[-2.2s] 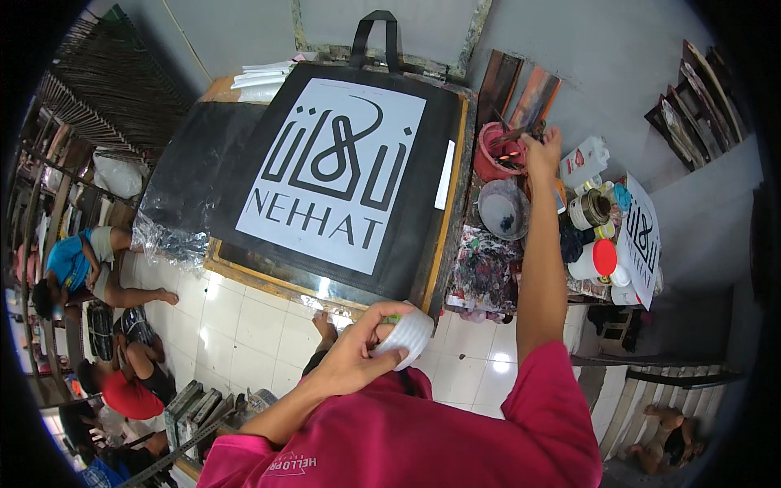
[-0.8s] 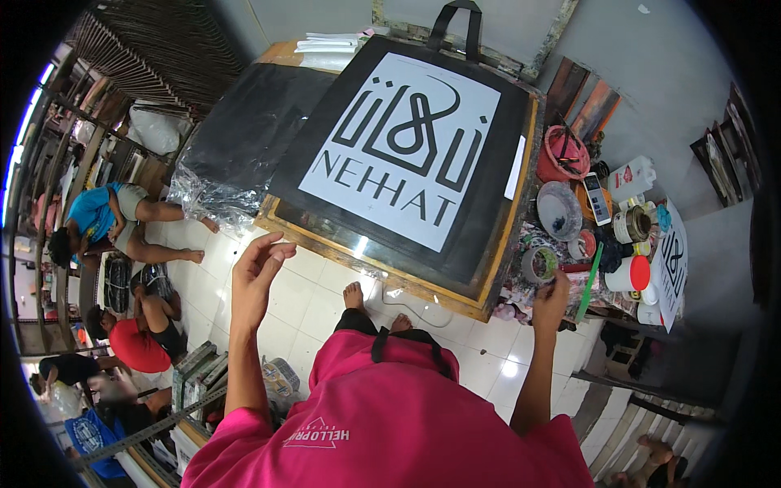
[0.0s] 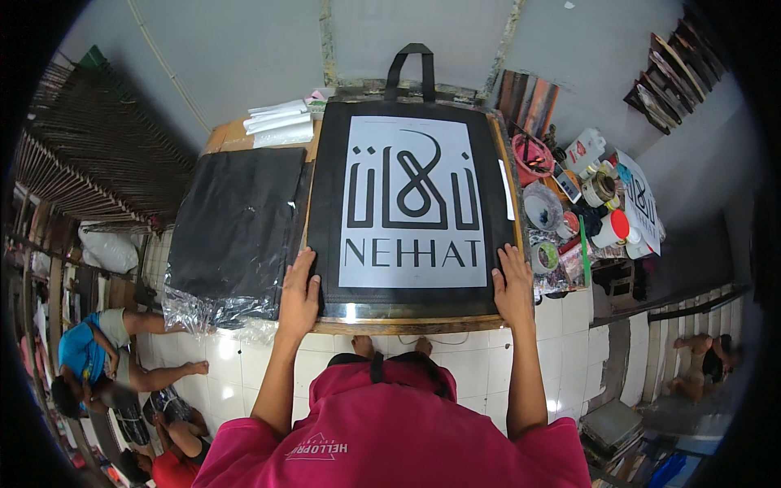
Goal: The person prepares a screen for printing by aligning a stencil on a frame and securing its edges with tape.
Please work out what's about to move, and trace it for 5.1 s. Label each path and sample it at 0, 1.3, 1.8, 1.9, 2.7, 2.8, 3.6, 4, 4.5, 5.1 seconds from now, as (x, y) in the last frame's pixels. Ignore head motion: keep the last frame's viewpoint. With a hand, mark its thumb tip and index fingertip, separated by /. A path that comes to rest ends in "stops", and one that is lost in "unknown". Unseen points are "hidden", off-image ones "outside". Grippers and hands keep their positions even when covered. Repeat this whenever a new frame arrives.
black tote bag with NEHHAT stencil sheet: (411, 199) (395, 212) (398, 208) (397, 209) (397, 210) (396, 209) (403, 206) (409, 202) stops
white paper strip: (506, 189) (507, 197) (508, 192) (514, 192) (525, 197) (523, 197) stops
left hand: (315, 278)/(311, 252) (300, 270)/(297, 263) (303, 268)/(301, 262) (304, 267)/(301, 260) (303, 269)/(298, 259) (302, 270)/(297, 261) (313, 251)/(302, 237) (319, 247)/(304, 229) (318, 244)/(303, 227) (368, 313)/(357, 280)
right hand: (496, 272)/(502, 250) (503, 172)/(498, 167) (508, 162)/(508, 160) (521, 167)/(521, 164) (512, 169)/(512, 170) (511, 169)/(513, 173) (496, 242)/(502, 229) (502, 241)/(509, 231) (505, 238)/(509, 230) (481, 295)/(484, 275)

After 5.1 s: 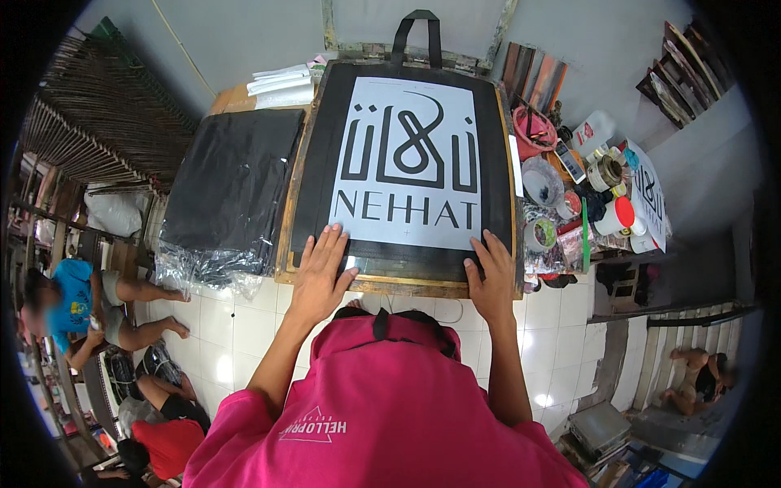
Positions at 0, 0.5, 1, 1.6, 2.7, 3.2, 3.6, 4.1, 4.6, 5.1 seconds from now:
right hand: (471, 261)/(476, 240) (457, 267)/(466, 244) stops

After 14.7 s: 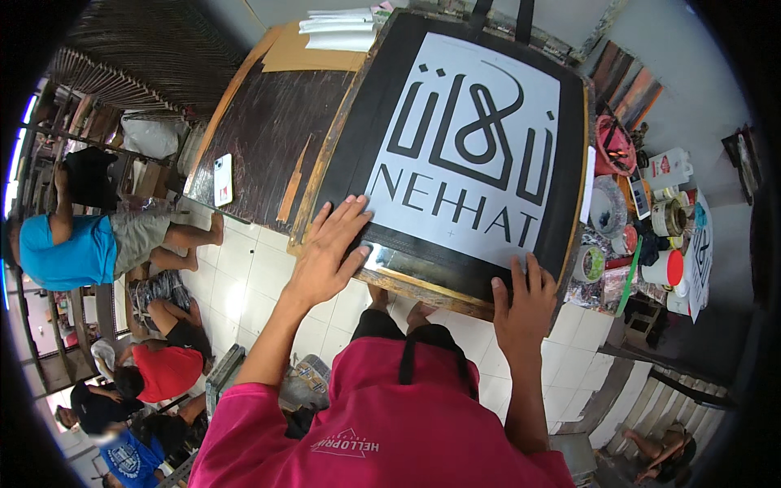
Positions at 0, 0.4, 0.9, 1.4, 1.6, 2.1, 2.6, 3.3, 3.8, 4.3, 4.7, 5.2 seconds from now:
left hand: (363, 249)/(369, 214) (381, 276)/(389, 225) (379, 280)/(386, 224) (380, 282)/(393, 232) stops
right hand: (499, 282)/(517, 261) (506, 290)/(522, 264) (511, 293)/(528, 269) (510, 297)/(531, 272) (509, 298)/(531, 272) (509, 298)/(529, 272) (509, 295)/(530, 272) (510, 297)/(531, 273) (507, 299)/(530, 272) (507, 299)/(529, 272) (492, 303)/(513, 270) (484, 304)/(501, 265)

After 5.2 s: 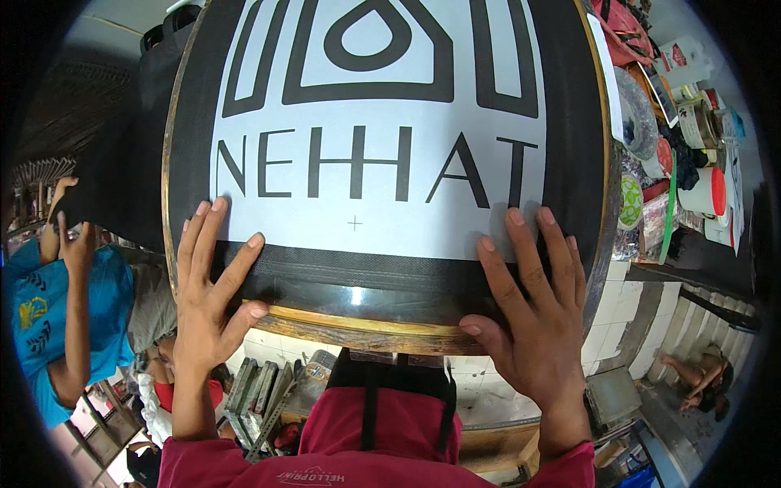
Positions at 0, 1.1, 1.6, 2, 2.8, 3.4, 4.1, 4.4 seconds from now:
right hand: (459, 324)/(479, 248) (449, 338)/(461, 262) stops

